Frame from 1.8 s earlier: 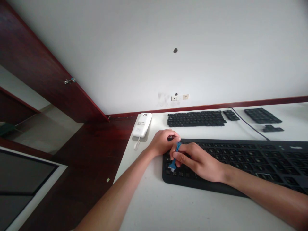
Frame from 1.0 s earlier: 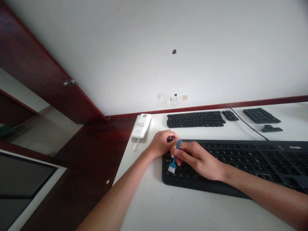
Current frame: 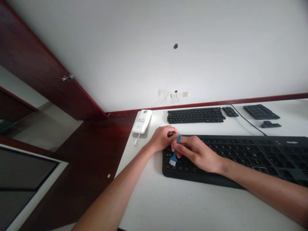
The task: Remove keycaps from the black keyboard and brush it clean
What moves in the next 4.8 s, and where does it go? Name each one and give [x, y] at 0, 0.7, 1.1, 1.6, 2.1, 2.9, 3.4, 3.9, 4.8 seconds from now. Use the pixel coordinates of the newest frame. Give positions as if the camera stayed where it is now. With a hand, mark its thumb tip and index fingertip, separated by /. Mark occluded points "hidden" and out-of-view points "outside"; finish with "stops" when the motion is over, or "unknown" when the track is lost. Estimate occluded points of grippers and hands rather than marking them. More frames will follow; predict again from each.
small blue brush with white bristles: [176, 151] [175, 152] [173, 156] [174, 156] [175, 160] [179, 158] [172, 163] [180, 157] [176, 155]
right hand: [172, 147]/[176, 155] [173, 150]/[173, 157] [171, 155]/[172, 163] [172, 153]/[171, 160] [173, 157]/[173, 165] [175, 154]/[177, 164] [172, 161]/[171, 168] [176, 151]/[178, 163] [174, 153]/[172, 160]

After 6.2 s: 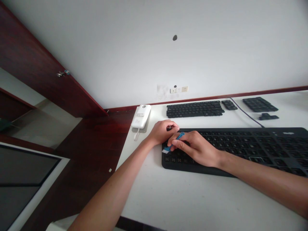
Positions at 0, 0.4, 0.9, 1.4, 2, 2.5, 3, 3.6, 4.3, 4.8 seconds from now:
small blue brush with white bristles: [173, 143] [177, 140] [178, 142] [179, 141] [178, 139] [175, 143] [175, 145] [176, 139] [176, 141] [177, 144]
right hand: [173, 141]/[172, 150] [176, 136]/[175, 145] [176, 137]/[176, 146] [176, 138]/[178, 147] [177, 137]/[176, 145] [173, 142]/[174, 150] [174, 143]/[173, 151] [175, 137]/[175, 146] [175, 139]/[175, 147] [175, 140]/[177, 150]

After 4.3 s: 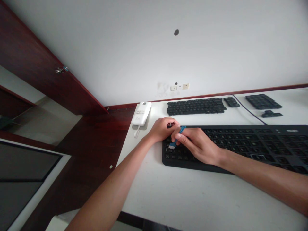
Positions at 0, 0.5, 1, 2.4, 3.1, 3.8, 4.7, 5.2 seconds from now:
small blue brush with white bristles: [177, 138] [178, 141] [177, 141] [177, 141] [177, 142] [178, 147] [179, 137] [179, 141]
left hand: [179, 126]/[180, 129] [179, 126]/[180, 129] [179, 126]/[180, 129] [179, 125]/[180, 129] [179, 126]/[180, 129] [179, 123]/[180, 127] [165, 102]/[161, 113] [162, 102]/[156, 110]
right hand: [176, 136]/[175, 144] [175, 137]/[177, 147] [174, 138]/[179, 148] [173, 143]/[177, 148] [173, 141]/[176, 149] [173, 143]/[175, 153] [177, 130]/[175, 140] [175, 137]/[179, 149]

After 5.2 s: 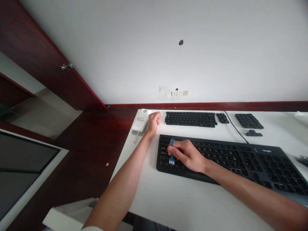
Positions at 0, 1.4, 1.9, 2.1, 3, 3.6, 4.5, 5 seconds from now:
left hand: [161, 113]/[156, 120] [166, 114]/[158, 120] [166, 114]/[160, 121] stops

